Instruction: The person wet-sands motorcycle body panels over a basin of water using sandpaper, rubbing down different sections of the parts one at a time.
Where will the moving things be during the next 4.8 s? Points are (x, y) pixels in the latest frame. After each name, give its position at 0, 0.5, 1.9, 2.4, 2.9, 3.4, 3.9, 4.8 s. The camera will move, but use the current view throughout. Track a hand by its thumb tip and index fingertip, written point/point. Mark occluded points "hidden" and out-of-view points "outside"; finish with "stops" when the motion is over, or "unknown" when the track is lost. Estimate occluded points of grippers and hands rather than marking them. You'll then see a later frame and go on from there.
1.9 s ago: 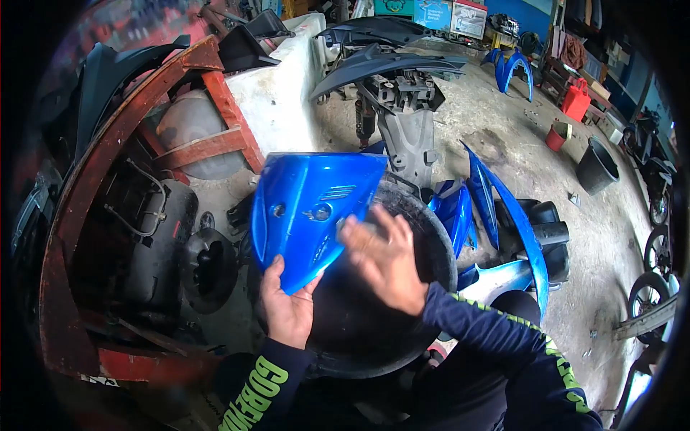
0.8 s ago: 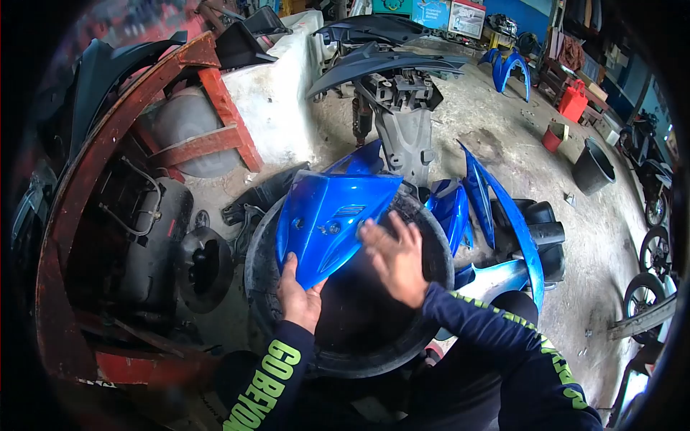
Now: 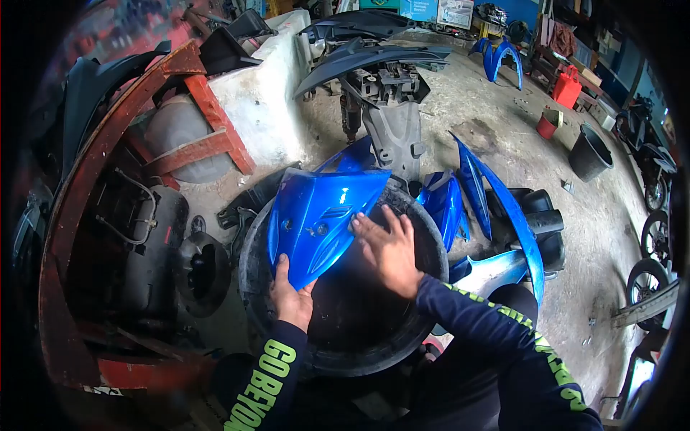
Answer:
small gray piece of sandpaper: (355, 224) hidden hidden (351, 223) (338, 235) (323, 248) (336, 233) (319, 261)
left hand: (283, 251)/(290, 249) (291, 253)/(290, 254) (290, 250)/(286, 241) (291, 247)/(283, 236) (291, 247)/(289, 238) (283, 248)/(293, 241) (282, 252)/(297, 238) (293, 248)/(311, 237)
right hand: (367, 234)/(361, 213) (383, 260)/(383, 263) (356, 246)/(344, 236) (362, 237)/(348, 226) (361, 244)/(343, 230) (353, 266)/(325, 252) (359, 257)/(335, 234) (346, 288)/(313, 274)

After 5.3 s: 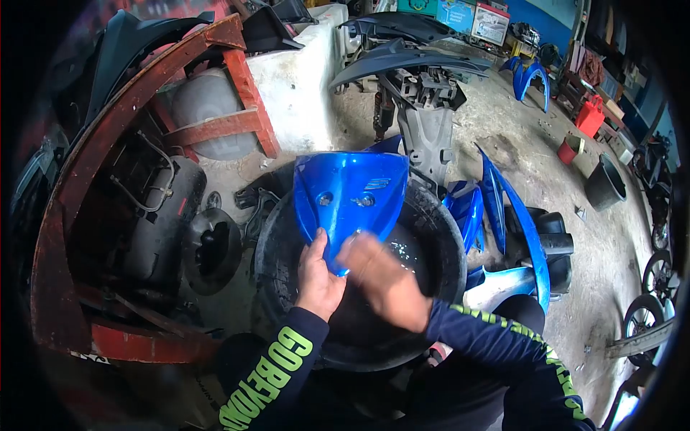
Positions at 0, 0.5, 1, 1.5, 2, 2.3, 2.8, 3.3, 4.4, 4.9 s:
small gray piece of sandpaper: (368, 230) (382, 215) (369, 224) (356, 241) (372, 226) (372, 228) hidden hidden hidden hidden
left hand: (319, 225)/(333, 220) (303, 224)/(322, 220) (321, 239)/(331, 230) (322, 239)/(329, 233) (309, 237)/(313, 233) (311, 238)/(313, 235) (312, 240)/(314, 235) (318, 244)/(317, 236) (319, 242)/(313, 230) (319, 244)/(312, 233)
right hand: (371, 279)/(346, 258) (397, 242)/(378, 220) (389, 246)/(372, 221) (380, 264)/(359, 244) (402, 243)/(382, 219) (399, 245)/(379, 223) (403, 242)/(383, 221) (413, 221)/(400, 205) (408, 224)/(393, 209) (412, 211)/(400, 204)

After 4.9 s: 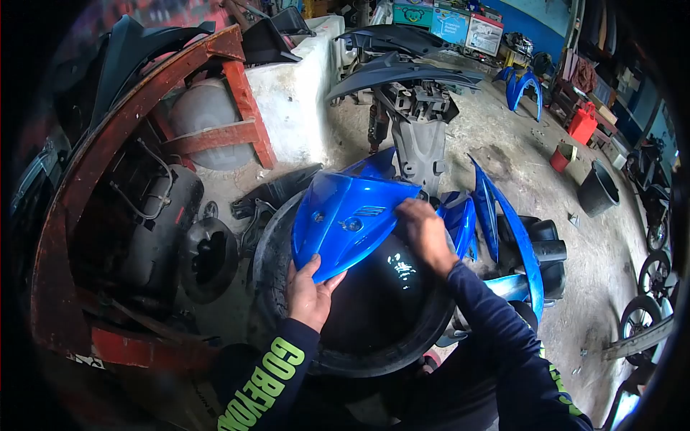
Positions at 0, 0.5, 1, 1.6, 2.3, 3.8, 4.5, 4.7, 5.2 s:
blue triangular motorcycle front panel: (345, 220) (347, 218) (344, 213) (341, 209) (339, 209) (340, 208) stops
small gray piece of sandpaper: hidden hidden hidden (370, 230) (345, 251) (377, 221) (379, 220) stops
left hand: (316, 253)/(309, 243) (319, 251)/(311, 240) (319, 249)/(308, 239) (319, 247)/(308, 235) (317, 249)/(308, 238) (319, 247)/(307, 237) (316, 245)/(304, 235) stops
right hand: (405, 222)/(394, 215) (401, 230)/(391, 216) (377, 253)/(363, 237) (378, 252)/(367, 237) (372, 259)/(358, 249) (381, 245)/(373, 226) (382, 246)/(369, 234) (385, 241)/(372, 231) (396, 229)/(384, 219)

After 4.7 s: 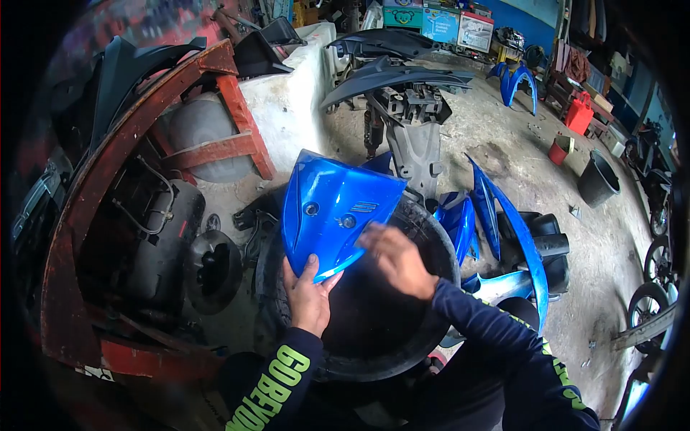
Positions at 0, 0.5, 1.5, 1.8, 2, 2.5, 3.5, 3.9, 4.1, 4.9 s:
blue triangular motorcycle front panel: (334, 212) (333, 213) (327, 229) (329, 230) (340, 224) (342, 225) (343, 225) (336, 227) (334, 228) (354, 228)
small gray piece of sandpaper: (376, 225) (378, 224) (367, 243) (363, 239) (376, 228) hidden hidden hidden hidden hidden
left hand: (313, 251)/(302, 241) (309, 253)/(299, 240) (280, 245)/(291, 243) (258, 251)/(290, 244) (273, 248)/(306, 240) (311, 243)/(331, 242) (316, 242)/(330, 241) (313, 246)/(323, 246) (303, 246)/(318, 244) (332, 249)/(343, 250)
right hand: (382, 247)/(369, 237) (392, 234)/(381, 224) (380, 257)/(368, 241) (378, 256)/(365, 237) (388, 247)/(376, 228) (399, 247)/(391, 229) (396, 245)/(390, 231) (392, 244)/(386, 226) (401, 226)/(397, 207) (402, 233)/(403, 215)

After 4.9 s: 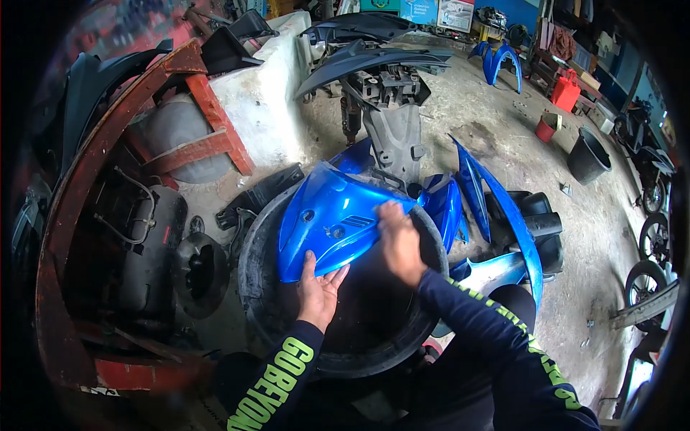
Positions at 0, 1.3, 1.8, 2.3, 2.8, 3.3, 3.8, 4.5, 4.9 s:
small gray piece of sandpaper: hidden hidden hidden (383, 198) (389, 198) (394, 198) (375, 208) (344, 226) (373, 201)
right hand: (382, 222)/(382, 204) (391, 215)/(391, 200) (390, 210)/(389, 193) (375, 224)/(368, 210) (379, 220)/(375, 204) (391, 211)/(391, 195) (390, 210)/(390, 195) (361, 235)/(354, 219) (371, 219)/(366, 202)

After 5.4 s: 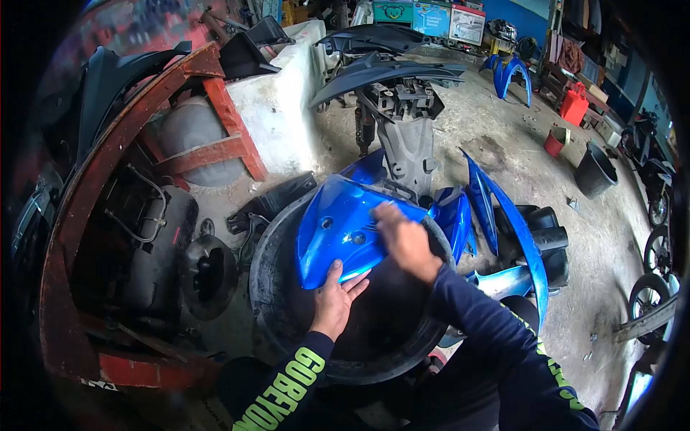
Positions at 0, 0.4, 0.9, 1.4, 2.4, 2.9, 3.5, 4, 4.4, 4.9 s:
small gray piece of sandpaper: (372, 223) (359, 233) hidden hidden hidden (364, 205) (348, 225) (351, 218) (366, 205) (377, 213)
right hand: (379, 224)/(374, 209) (374, 240)/(367, 222) (372, 230)/(387, 205) (364, 229)/(394, 203) unknown

